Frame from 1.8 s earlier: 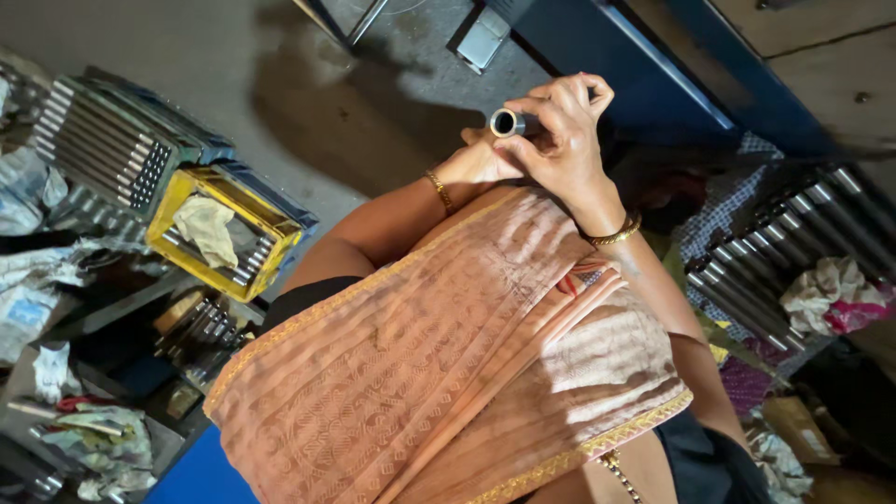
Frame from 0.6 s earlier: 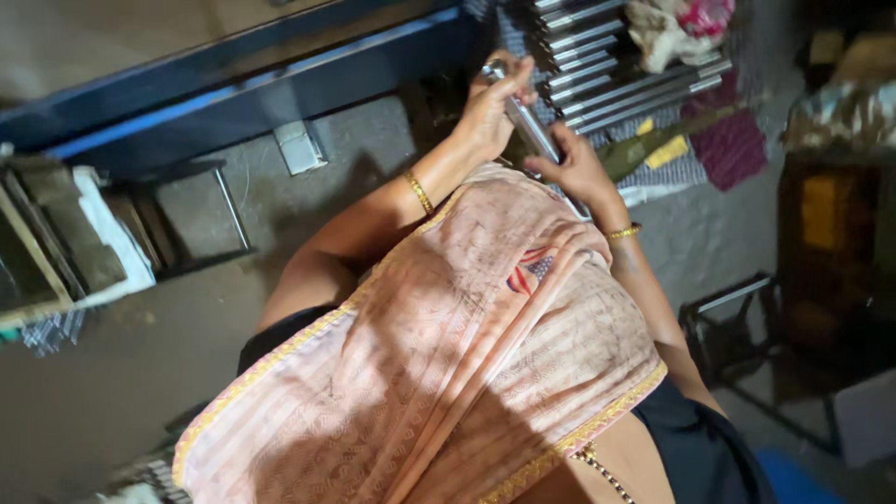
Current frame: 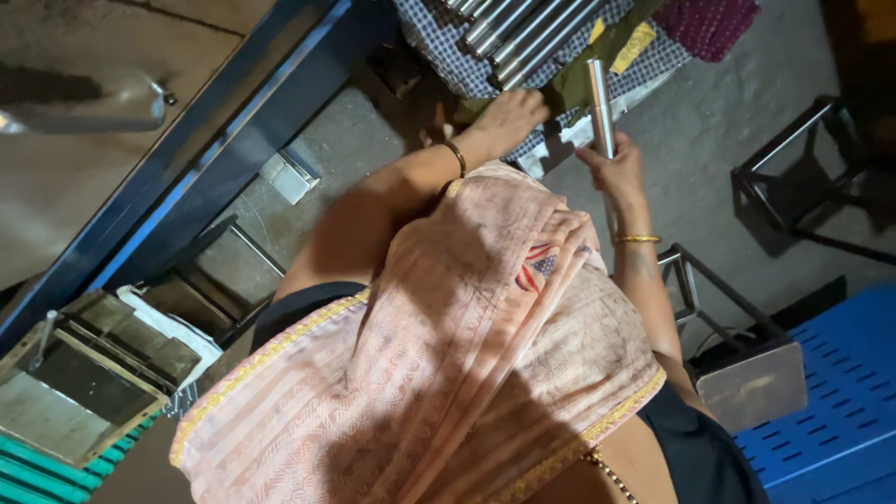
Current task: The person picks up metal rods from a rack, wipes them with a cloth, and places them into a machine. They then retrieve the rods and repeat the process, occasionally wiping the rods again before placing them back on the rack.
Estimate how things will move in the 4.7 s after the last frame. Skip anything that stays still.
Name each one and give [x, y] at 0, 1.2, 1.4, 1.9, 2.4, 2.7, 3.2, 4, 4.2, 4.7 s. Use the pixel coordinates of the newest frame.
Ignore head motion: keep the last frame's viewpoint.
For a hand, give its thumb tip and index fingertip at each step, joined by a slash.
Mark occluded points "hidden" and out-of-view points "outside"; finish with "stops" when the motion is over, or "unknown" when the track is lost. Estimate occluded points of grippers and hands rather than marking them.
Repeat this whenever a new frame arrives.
shiny hollow steel rod: [605, 140] [629, 184] [621, 185] [621, 182] [584, 160] [564, 161] [567, 164] [569, 158] [578, 183] [623, 167]
small flat metal gauge: hidden hidden [555, 109] [543, 122] [511, 110] [522, 94] [541, 102] [538, 95] [518, 109] [527, 149]
left hand: [529, 119]/[540, 113] [537, 124]/[550, 114] [533, 125]/[535, 122] [546, 94]/[549, 109] [518, 51]/[525, 94] [536, 47]/[537, 83] [561, 57]/[553, 97] [564, 53]/[550, 87] [555, 51]/[562, 69] [548, 125]/[529, 113]
right hand: [578, 149]/[595, 147] [609, 171]/[623, 178] [598, 175]/[612, 180] [597, 170]/[613, 177] [559, 169]/[576, 164] [544, 174]/[564, 164] [543, 182]/[553, 172] [548, 173]/[571, 164] [553, 202]/[559, 190] [591, 164]/[608, 167]

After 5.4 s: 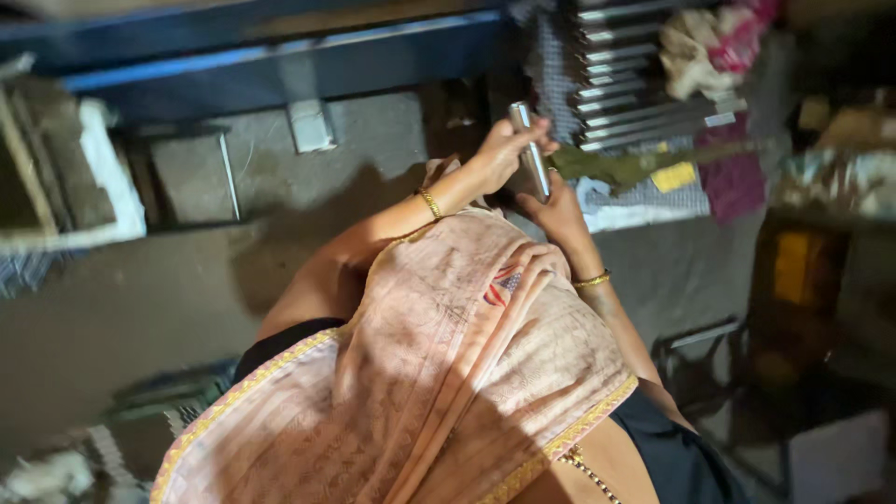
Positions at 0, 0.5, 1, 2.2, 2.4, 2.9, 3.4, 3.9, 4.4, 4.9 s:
shiny hollow steel rod: [535, 164] [314, 175] [236, 209] outside outside [1, 213] stops
left hand: [544, 122]/[545, 125] [205, 140]/[227, 153] [51, 271]/[68, 264] [46, 289]/[63, 291] [62, 278]/[79, 283] [54, 280]/[72, 287] [64, 283]/[82, 292] [158, 175]/[161, 190] outside outside
right hand: [519, 196]/[533, 179] [386, 209]/[382, 195] [300, 210]/[288, 196] outside [22, 209]/[13, 194] outside outside outside outside unknown

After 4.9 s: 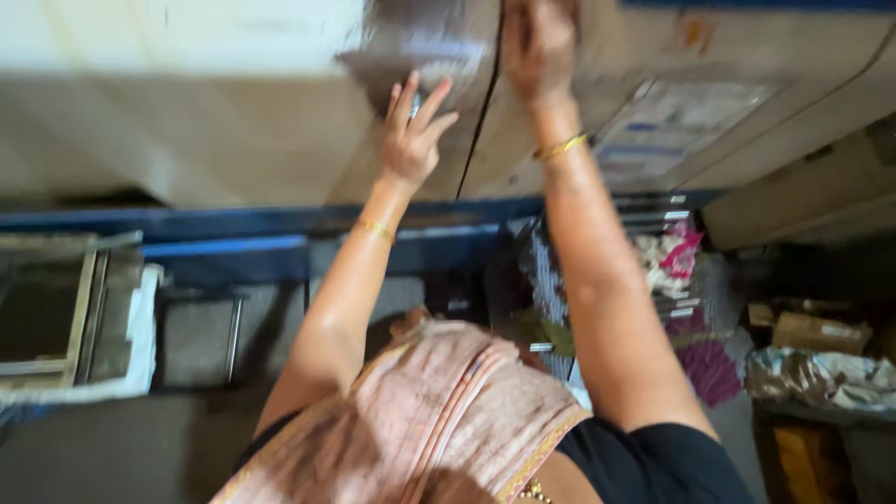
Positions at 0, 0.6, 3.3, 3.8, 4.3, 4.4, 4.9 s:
beige sliding machine door with metal handle: [308, 91] [274, 117] hidden [69, 175] [70, 146] stops
left hand: [435, 119]/[456, 104] [395, 127]/[422, 107] unknown

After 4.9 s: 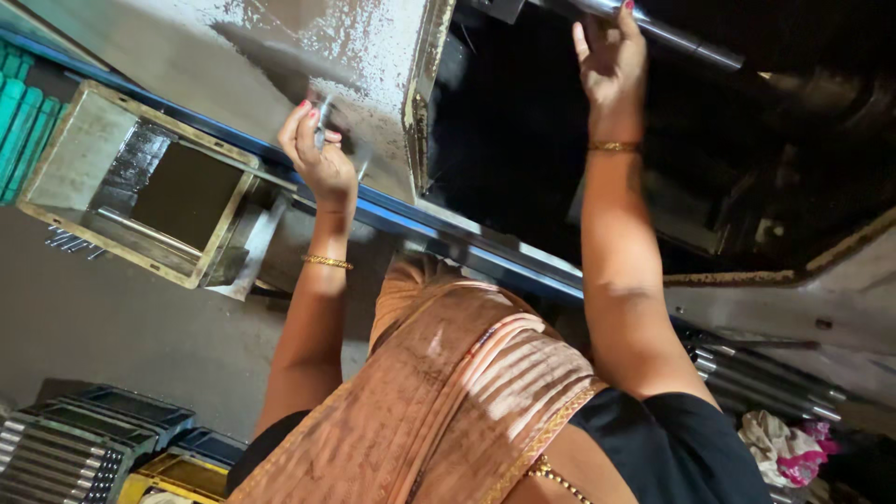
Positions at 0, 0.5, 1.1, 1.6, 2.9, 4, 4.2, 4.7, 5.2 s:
beige sliding machine door with metal handle: [273, 77] [279, 71] [268, 71] [261, 109] [249, 93] stops
shiny hollow steel rod: [651, 31] [630, 30] [558, 169] [536, 295] outside outside stops
crumpled cream and pink rag: [784, 451] [784, 451] [784, 451] [784, 451] [784, 451] [802, 463] [808, 462] [831, 450] [796, 436]
left hand: [322, 136]/[313, 109] [322, 140]/[316, 117] [325, 143]/[316, 115] [333, 127]/[320, 87] [573, 381]/[592, 371] [656, 463]/[647, 461] [661, 462]/[651, 462] [658, 464]/[653, 464] [668, 471]/[666, 473]
right hand: outside outside [581, 136]/[561, 139] [536, 298]/[531, 305] outside [788, 458]/[844, 451] [864, 479]/[863, 467] [866, 459]/[880, 449] [770, 502]/[755, 501]

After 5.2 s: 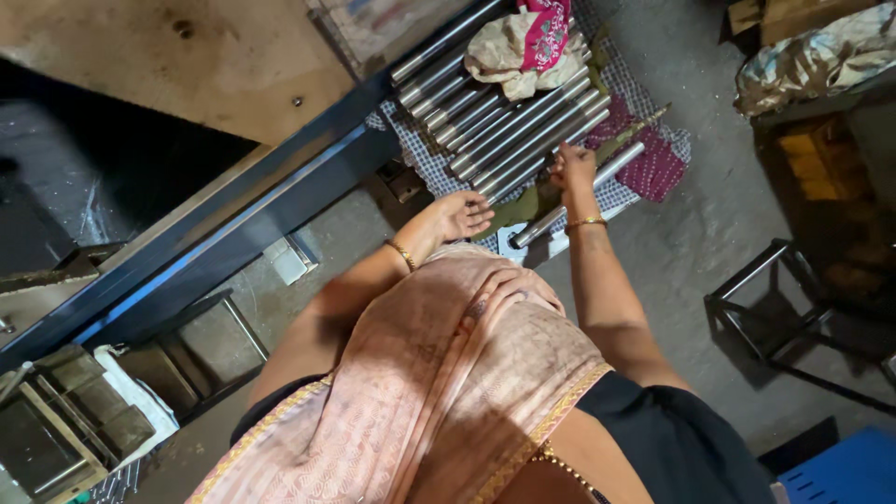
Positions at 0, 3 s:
shiny hollow steel rod: [546, 157] outside
left hand: [491, 190]/[494, 193] outside
right hand: [559, 123]/[566, 131] outside

